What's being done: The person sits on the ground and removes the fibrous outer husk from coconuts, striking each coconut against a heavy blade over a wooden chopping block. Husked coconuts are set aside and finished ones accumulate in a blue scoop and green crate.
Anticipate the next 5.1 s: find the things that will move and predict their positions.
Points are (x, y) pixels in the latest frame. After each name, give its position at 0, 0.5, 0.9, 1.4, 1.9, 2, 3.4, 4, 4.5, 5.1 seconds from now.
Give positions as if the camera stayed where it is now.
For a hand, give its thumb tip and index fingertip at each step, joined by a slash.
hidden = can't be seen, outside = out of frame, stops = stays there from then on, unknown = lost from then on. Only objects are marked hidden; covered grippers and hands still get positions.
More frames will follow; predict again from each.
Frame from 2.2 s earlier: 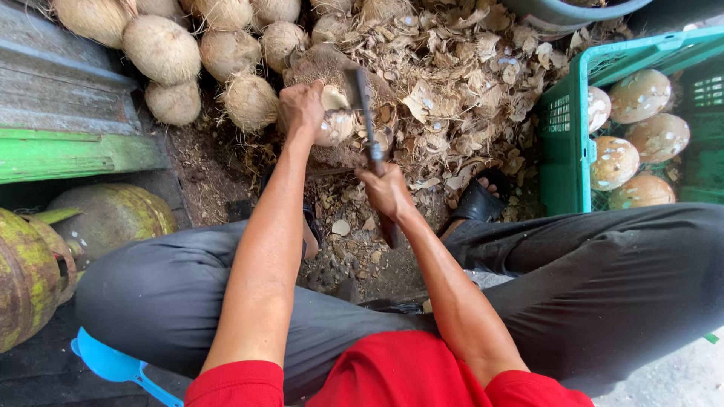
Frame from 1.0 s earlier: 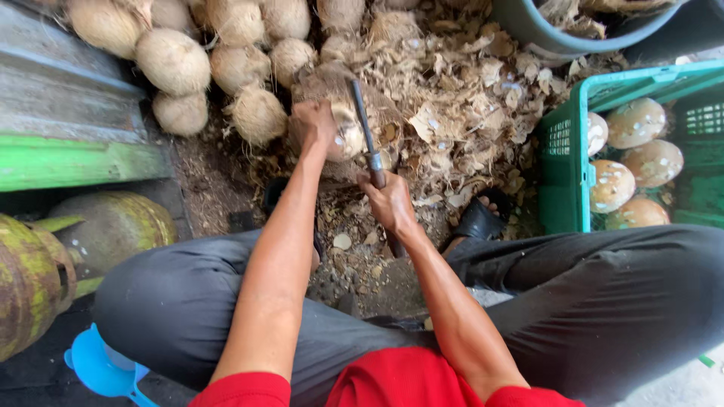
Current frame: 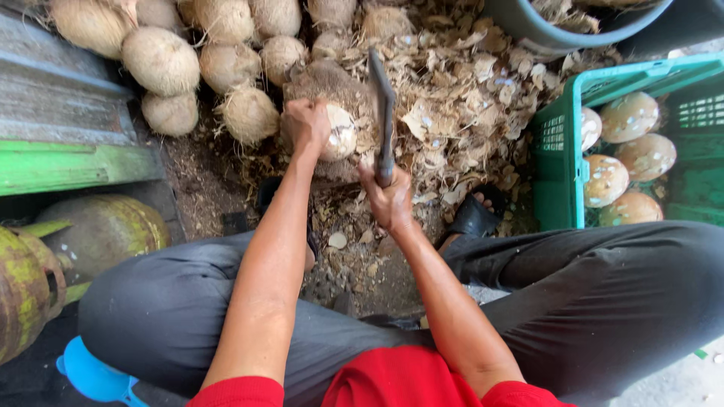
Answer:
machete with wooden handle: (386, 156) (390, 144) (385, 143) (389, 149) (389, 148) (373, 162) (398, 140) (428, 133) (382, 156) (380, 160)
left hand: (317, 102)/(318, 120) (328, 106)/(315, 122) (321, 113)/(309, 111) (327, 107)/(318, 111) (322, 108)/(313, 108) (326, 112)/(319, 114) (328, 107)/(308, 108) (304, 112)/(292, 110) (306, 111)/(305, 122) (312, 116)/(308, 127)
right hand: (366, 164)/(373, 185) (373, 165)/(379, 178) (369, 165)/(378, 179) (374, 169)/(382, 183) (373, 166)/(384, 184) (367, 184)/(373, 196) (374, 161)/(378, 176) (404, 147)/(406, 161) (373, 176)/(376, 186) (368, 178)/(378, 191)

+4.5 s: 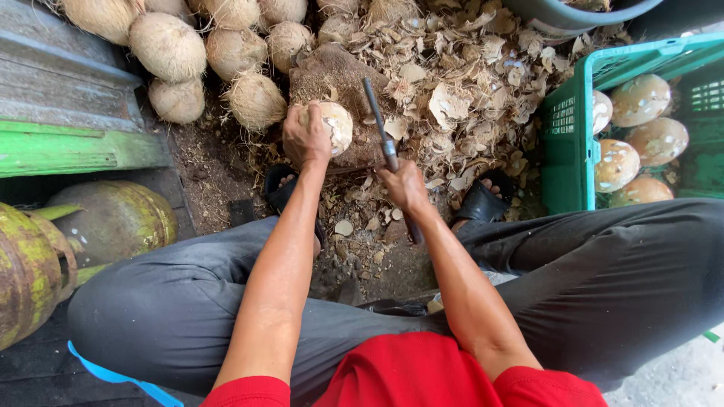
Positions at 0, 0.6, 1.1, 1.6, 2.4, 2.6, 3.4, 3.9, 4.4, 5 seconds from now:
machete with wooden handle: (388, 148) (386, 152) (391, 146) (379, 149) (387, 156) (400, 133) (400, 131) (408, 122) (381, 148) (378, 147)
partly shelled pale coconut: (325, 129) (328, 130) (329, 133) (321, 129) (328, 120) (333, 118) (342, 117) (343, 118) (340, 120) (335, 121)
left hand: (312, 103)/(311, 114) (318, 108)/(314, 119) (321, 109)/(314, 113) (312, 106)/(295, 126) (328, 82)/(327, 96) (320, 80)/(324, 103) (327, 85)/(336, 98) (329, 90)/(336, 100) (333, 95)/(337, 104) (324, 89)/(334, 97)
right hand: (379, 168)/(381, 178) (373, 169)/(384, 182) (375, 164)/(383, 179) (371, 173)/(376, 174) (373, 180)/(385, 184) (387, 154)/(398, 169) (380, 153)/(394, 171) (383, 142)/(392, 164) (377, 158)/(383, 178) (365, 161)/(379, 178)

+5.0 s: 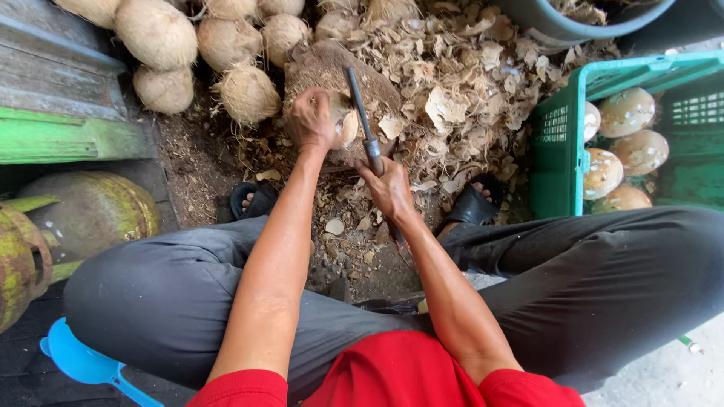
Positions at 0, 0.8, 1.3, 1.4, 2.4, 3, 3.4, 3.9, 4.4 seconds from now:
machete with wooden handle: (372, 148) (392, 133) (393, 138) (372, 153) (382, 154) (381, 144) (371, 153) (380, 138) (374, 158)
left hand: (319, 86)/(329, 95) (324, 88)/(328, 98) (322, 90)/(325, 99) (325, 90)/(326, 99) (322, 93)/(325, 102) (314, 92)/(320, 99) (309, 90)/(309, 89) (311, 99)/(300, 103) (322, 99)/(318, 99)
right hand: (358, 161)/(373, 179) (374, 149)/(381, 168) (372, 149)/(384, 169) (364, 166)/(366, 178) (366, 166)/(378, 182) (365, 162)/(381, 179) (358, 176)/(359, 187) (365, 157)/(373, 172) (368, 178)/(370, 189)

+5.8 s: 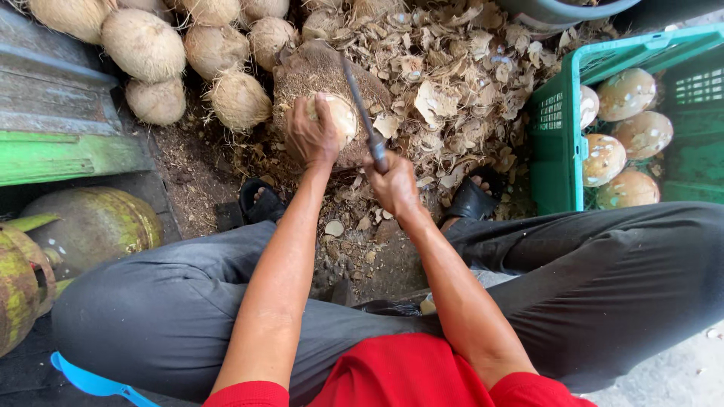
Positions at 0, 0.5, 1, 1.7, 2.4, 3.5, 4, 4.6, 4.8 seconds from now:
machete with wooden handle: (377, 147) (380, 151) (383, 146) (395, 132) (395, 125) (379, 152) (376, 156) (368, 155) (373, 152)
right hand: (368, 160)/(377, 176) (369, 176)/(372, 183) (369, 161)/(376, 176) (369, 152)/(366, 160) (379, 148)/(386, 151) (372, 172)/(372, 182) (369, 171)/(375, 184) (358, 167)/(370, 184) (360, 170)/(372, 187)

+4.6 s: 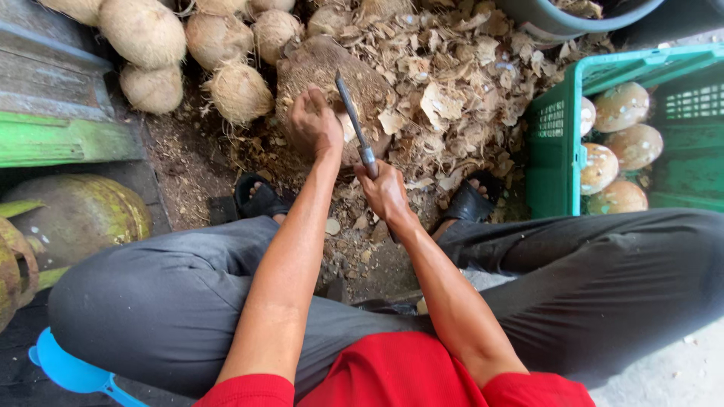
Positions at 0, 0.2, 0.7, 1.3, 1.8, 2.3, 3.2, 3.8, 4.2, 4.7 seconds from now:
machete with wooden handle: (366, 154) (373, 151) (379, 146) (395, 131) (368, 142) (394, 134) (380, 155) (404, 124) (399, 127) (394, 127)
left hand: (312, 88)/(320, 102) (316, 87)/(320, 100) (318, 86)/(319, 95) (316, 89)/(319, 96) (328, 92)/(318, 92) (323, 88)/(320, 105) (331, 87)/(323, 98) (328, 90)/(326, 94) stops
right hand: (356, 165)/(368, 183) (359, 168)/(370, 186) (367, 165)/(366, 174) (370, 148)/(375, 165) (352, 169)/(364, 180) (369, 154)/(377, 170) (371, 176)/(377, 185) (374, 145)/(382, 164) (381, 154)/(379, 162) (371, 147)/(377, 163)

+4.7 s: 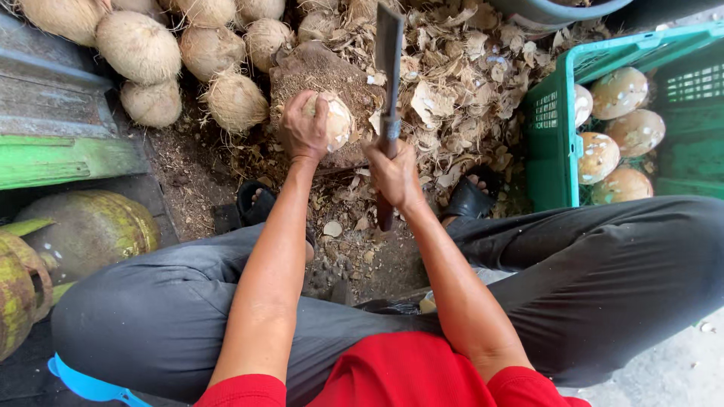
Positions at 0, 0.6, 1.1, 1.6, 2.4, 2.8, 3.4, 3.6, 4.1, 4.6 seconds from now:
machete with wooden handle: (389, 127) (369, 155) (366, 162) (400, 125) (383, 139) (374, 145) (378, 140) (366, 144) (388, 128) (381, 138)
left hand: (320, 96)/(315, 97) (315, 100)/(308, 101) (315, 102)/(310, 107) (295, 99)/(292, 102) (304, 86)/(316, 106) (313, 90)/(323, 107) stops
right hand: (367, 148)/(374, 163) (354, 175)/(358, 183) (352, 182)/(358, 189) (386, 145)/(397, 152) (371, 155)/(374, 166) (362, 159)/(373, 174) (367, 150)/(366, 161) (356, 157)/(367, 174) (373, 148)/(381, 165) (364, 143)/(379, 164)

